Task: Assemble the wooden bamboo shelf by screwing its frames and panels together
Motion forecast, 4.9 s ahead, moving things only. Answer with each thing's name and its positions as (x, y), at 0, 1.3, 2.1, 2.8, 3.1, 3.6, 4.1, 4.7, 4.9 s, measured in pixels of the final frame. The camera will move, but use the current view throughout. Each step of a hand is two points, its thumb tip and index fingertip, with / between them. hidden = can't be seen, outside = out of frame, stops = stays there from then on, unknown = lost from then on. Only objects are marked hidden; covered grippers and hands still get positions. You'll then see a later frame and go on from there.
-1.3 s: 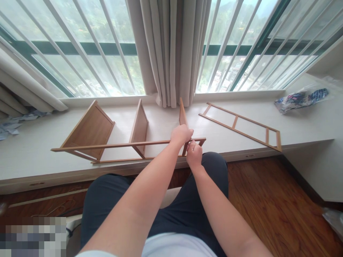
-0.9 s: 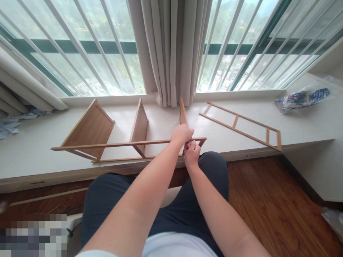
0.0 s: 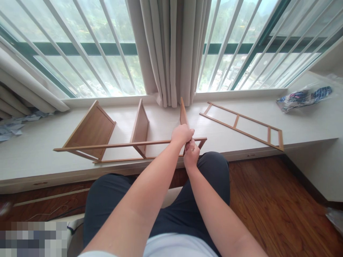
small metal hex key: (190, 143) (193, 145) (191, 152) (187, 151) (187, 150) (187, 148) (184, 156) (177, 147) (174, 144)
left hand: (190, 131)/(188, 134) (190, 130)/(187, 133) (166, 166)/(165, 173) (185, 158)/(186, 153) (185, 155)/(185, 153) (176, 160)/(175, 156) (142, 155)/(137, 154) (142, 153)/(143, 150) (142, 157)/(138, 152)
right hand: (193, 142)/(188, 150) (193, 147)/(196, 156) (194, 151)/(190, 151) (188, 151)/(188, 156) (186, 150)/(188, 155) (187, 149)/(188, 155) (184, 159)/(186, 165) (165, 165)/(168, 173) (156, 162)/(158, 170)

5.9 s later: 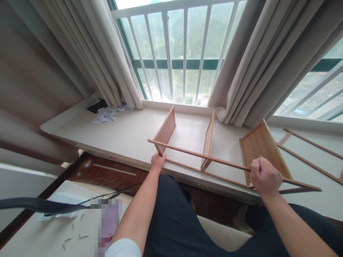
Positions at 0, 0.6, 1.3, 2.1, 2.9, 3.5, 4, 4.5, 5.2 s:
partly assembled bamboo shelf: (207, 153) (212, 157) (217, 147) stops
small metal hex key: (260, 158) (275, 154) (317, 201) (327, 200) (298, 193) (276, 208) hidden hidden hidden
left hand: (165, 154)/(163, 155) (166, 174)/(167, 170) (167, 176)/(168, 178) (197, 174)/(195, 174) (209, 156)/(203, 163) (243, 202)/(240, 189) (256, 201)/(252, 186) (263, 208)/(258, 187) (261, 205)/(263, 187)
right hand: (256, 162)/(255, 167) (270, 162)/(273, 165) (309, 200)/(304, 209) (325, 204)/(315, 208) (298, 196)/(293, 204) (284, 212)/(287, 210) (263, 202)/(261, 202) (255, 194)/(256, 201) (258, 193)/(257, 198)

